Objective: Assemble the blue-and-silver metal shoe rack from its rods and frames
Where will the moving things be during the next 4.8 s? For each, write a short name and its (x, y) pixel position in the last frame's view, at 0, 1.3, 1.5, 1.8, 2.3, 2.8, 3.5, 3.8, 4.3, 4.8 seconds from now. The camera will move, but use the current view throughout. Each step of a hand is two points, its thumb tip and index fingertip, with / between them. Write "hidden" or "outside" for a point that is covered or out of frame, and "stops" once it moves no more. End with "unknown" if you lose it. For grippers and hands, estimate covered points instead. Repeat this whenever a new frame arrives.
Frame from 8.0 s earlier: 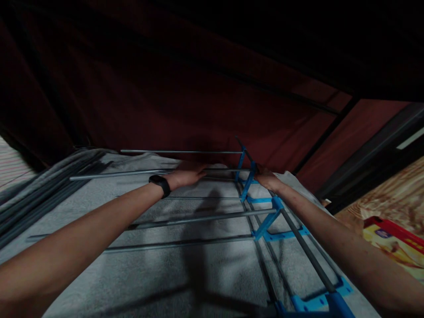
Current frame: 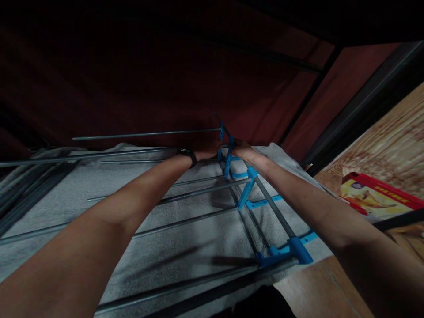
blue-and-silver shoe rack frame: (249, 188) (251, 189) (250, 190) (250, 190) (249, 191) (248, 191) (252, 202) (251, 202) stops
silver metal rod: (132, 154) (126, 156) (125, 156) (136, 161) (132, 166) (101, 177) stops
silver metal rod: (212, 295) (212, 295) (212, 295) (212, 295) (212, 295) (178, 292) outside (118, 316) outside outside

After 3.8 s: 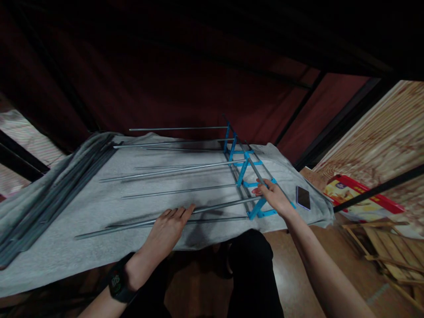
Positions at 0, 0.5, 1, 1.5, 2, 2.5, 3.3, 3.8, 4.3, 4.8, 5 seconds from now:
silver metal rod: (169, 218) (168, 216) (169, 218) (164, 218) (98, 217) (111, 217) (139, 214) (144, 212) (132, 212) stops
silver metal rod: (182, 223) (182, 223) (182, 223) (182, 223) (182, 223) (182, 223) (182, 223) (182, 223) (181, 223) (169, 218) (167, 218)
left hand: (177, 221)/(195, 207) (198, 243)/(212, 234) (213, 220)/(213, 206) (205, 214)/(204, 214) (168, 205)/(167, 206) (155, 209)/(158, 207) (165, 210)/(170, 209) (163, 210)/(169, 207) (199, 228)/(203, 221) (195, 221)/(204, 216) (196, 219)/(203, 214)
right hand: (259, 185)/(255, 181) (257, 178)/(256, 180) stops

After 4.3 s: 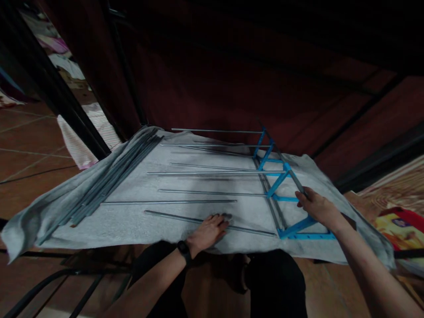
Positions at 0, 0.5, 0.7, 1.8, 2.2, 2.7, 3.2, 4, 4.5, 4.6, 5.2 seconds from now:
blue-and-silver shoe rack frame: (278, 183) (279, 179) (280, 179) (285, 182) (285, 182) stops
silver metal rod: (209, 223) (202, 212) (202, 211) (204, 212) (216, 213) (229, 213) (216, 216) (205, 226) stops
left hand: (224, 232)/(229, 225) (220, 223)/(230, 220) (222, 221)/(230, 217) (227, 220)/(231, 216) (236, 221)/(241, 216) (247, 221)/(252, 214) (244, 225)/(251, 219) (235, 233)/(242, 230) stops
right hand: (295, 194)/(296, 197) (294, 189)/(296, 193) (297, 190)/(298, 193) (311, 192)/(307, 193) (309, 190)/(305, 191) (323, 189)/(311, 195) (323, 189)/(310, 197) (321, 188)/(312, 198) (321, 189)/(311, 199) (321, 189)/(310, 200) (317, 189)/(311, 201)

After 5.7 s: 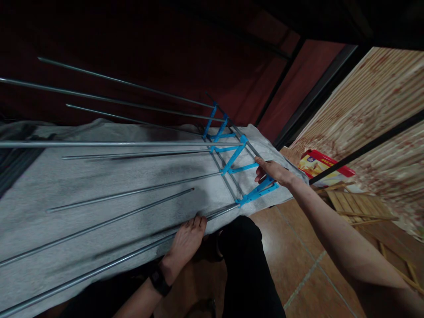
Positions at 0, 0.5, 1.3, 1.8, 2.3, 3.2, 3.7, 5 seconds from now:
silver metal rod: (121, 259) (126, 256) (127, 255) (129, 246) (132, 245) (129, 245) (119, 250) (156, 237)
left hand: (196, 227)/(203, 221) (203, 224)/(204, 222) (206, 222)/(205, 221) (206, 221)/(207, 218) (204, 222)/(211, 215) (211, 219)/(211, 216) (207, 220)/(210, 215) (156, 199)/(154, 188)

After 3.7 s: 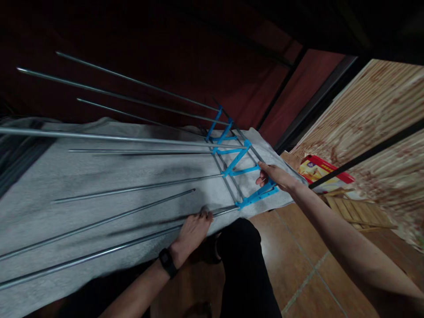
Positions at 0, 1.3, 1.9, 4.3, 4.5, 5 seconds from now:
silver metal rod: (131, 98) (131, 98) (131, 113) (142, 116) stops
silver metal rod: (123, 246) (144, 238) stops
left hand: (207, 220)/(211, 216) (158, 198)/(157, 187) (138, 140)/(136, 129) (91, 212)/(97, 201) (126, 216)/(133, 205) (157, 211)/(162, 201)
right hand: (258, 163)/(261, 175) (250, 165)/(251, 174) (249, 167)/(251, 176) (248, 169)/(252, 176) (248, 167)/(250, 173) (253, 161)/(248, 169)

